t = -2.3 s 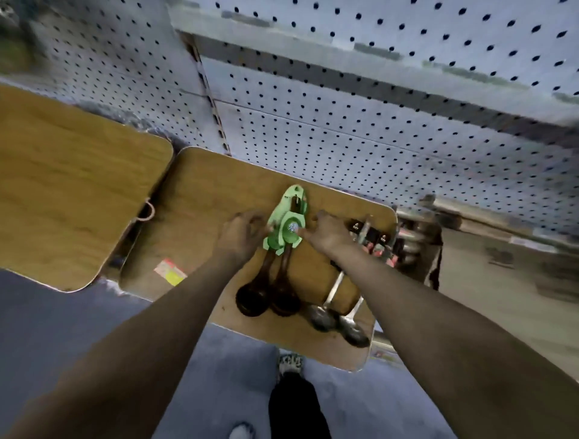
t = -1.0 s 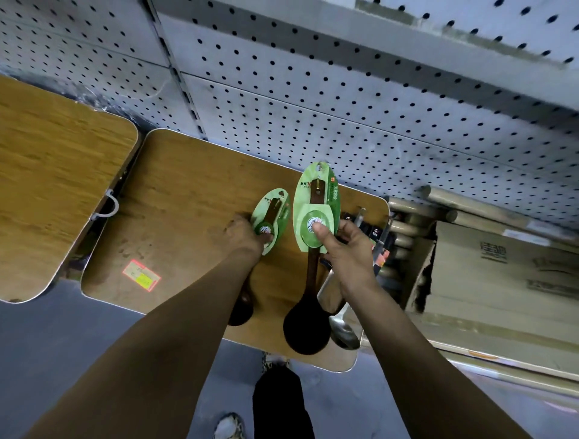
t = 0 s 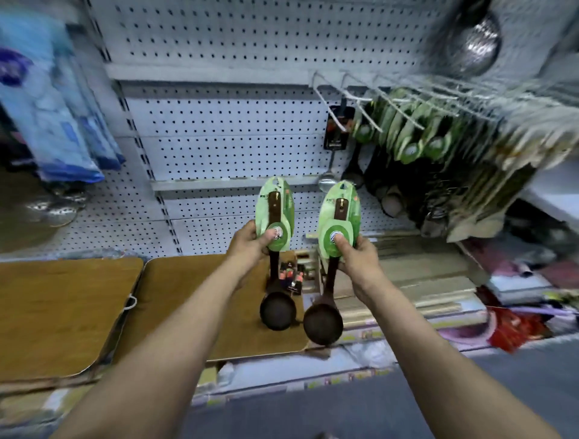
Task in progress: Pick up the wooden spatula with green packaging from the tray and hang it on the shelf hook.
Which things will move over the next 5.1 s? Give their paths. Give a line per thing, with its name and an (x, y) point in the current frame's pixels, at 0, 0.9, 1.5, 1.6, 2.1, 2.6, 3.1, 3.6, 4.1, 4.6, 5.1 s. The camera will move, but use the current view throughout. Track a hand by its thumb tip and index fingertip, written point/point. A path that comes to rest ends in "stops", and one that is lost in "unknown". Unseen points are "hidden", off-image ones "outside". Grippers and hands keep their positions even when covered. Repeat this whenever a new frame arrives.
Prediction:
dark wooden spoon with green card: (275, 251) (526, 192) (511, 161) (499, 153) (454, 116) (526, 98) (526, 98) (526, 98) hidden hidden hidden
dark wooden spoon with green card: (334, 259) (474, 215) (464, 204) (458, 203) (429, 196) (440, 202) (424, 204) (404, 189) (386, 174) (386, 163) (382, 164)
left hand: (274, 231)/(275, 224) (422, 182)/(416, 176) (408, 167)/(403, 163) (404, 161)/(395, 158) (379, 143)/(371, 140) (394, 129)/(372, 136) (432, 156)/(423, 152) (411, 143)/(405, 139) (395, 133)/(386, 128) (403, 141)/(382, 135) (398, 161)/(385, 133)
right hand: (333, 235)/(334, 234) (476, 186)/(469, 186) (467, 177)/(459, 178) (460, 178)/(454, 179) (432, 175)/(428, 176) (444, 179)/(438, 179) (428, 182)/(424, 182) (410, 167)/(405, 168) (391, 152)/(386, 156) (404, 155)/(405, 166) (426, 160)/(431, 143)

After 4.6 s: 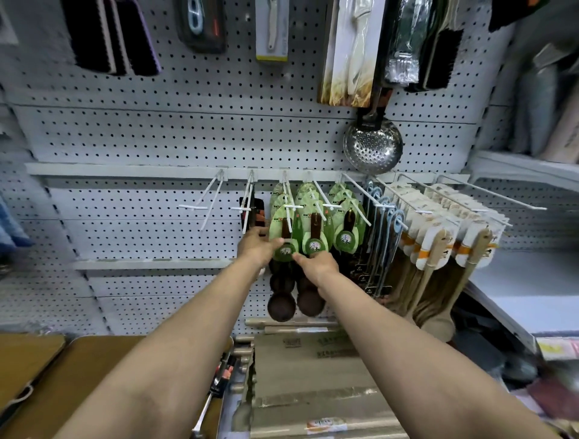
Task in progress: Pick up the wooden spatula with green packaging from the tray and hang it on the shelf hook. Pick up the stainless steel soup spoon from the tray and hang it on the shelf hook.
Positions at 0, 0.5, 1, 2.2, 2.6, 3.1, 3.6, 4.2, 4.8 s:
steel soup spoon with black card: (192, 392) (192, 392) (192, 392) (192, 392) (190, 396) (197, 396) (193, 398) (162, 362) (170, 341)
steel soup spoon with black card: (212, 395) (212, 395) (212, 395) (212, 395) (220, 394) (226, 389) (228, 384) (212, 385) (226, 372)
left hand: (286, 239)/(271, 231) (244, 269)/(236, 238) (133, 260)/(134, 225) (188, 365)/(182, 362) (184, 379)/(177, 376) (205, 373)/(189, 373) (201, 380)/(198, 380) (174, 342)/(174, 337) (193, 304)/(196, 295)
right hand: (293, 252)/(304, 262) (281, 267)/(299, 246) (175, 270)/(193, 229) (212, 370)/(220, 375) (221, 372)/(233, 376) (225, 372)/(223, 372) (228, 363)/(225, 364) (220, 352)/(215, 349) (238, 324)/(233, 318)

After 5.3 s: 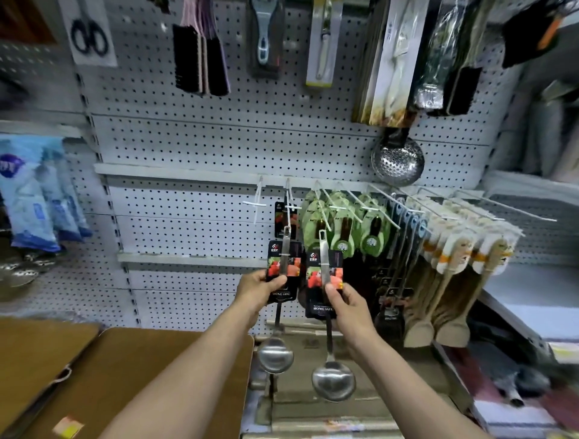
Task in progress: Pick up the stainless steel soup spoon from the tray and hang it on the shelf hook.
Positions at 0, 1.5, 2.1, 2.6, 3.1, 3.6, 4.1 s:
steel soup spoon with black card: (280, 301) (282, 245) (290, 235) stops
steel soup spoon with black card: (328, 317) (314, 284) (301, 302) (293, 292) (288, 269) (283, 260) (287, 256)
left hand: (285, 279)/(284, 273) (286, 237)/(283, 234) (289, 241)/(293, 247) (294, 250)/(293, 250) (293, 233)/(290, 231) (289, 231)/(287, 229) (287, 232)/(282, 231)
right hand: (324, 281)/(318, 279) (314, 265)/(307, 262) (297, 280)/(291, 276) (290, 268)/(286, 266) (288, 251)/(284, 250) (283, 247)/(281, 256) (290, 252)/(290, 262)

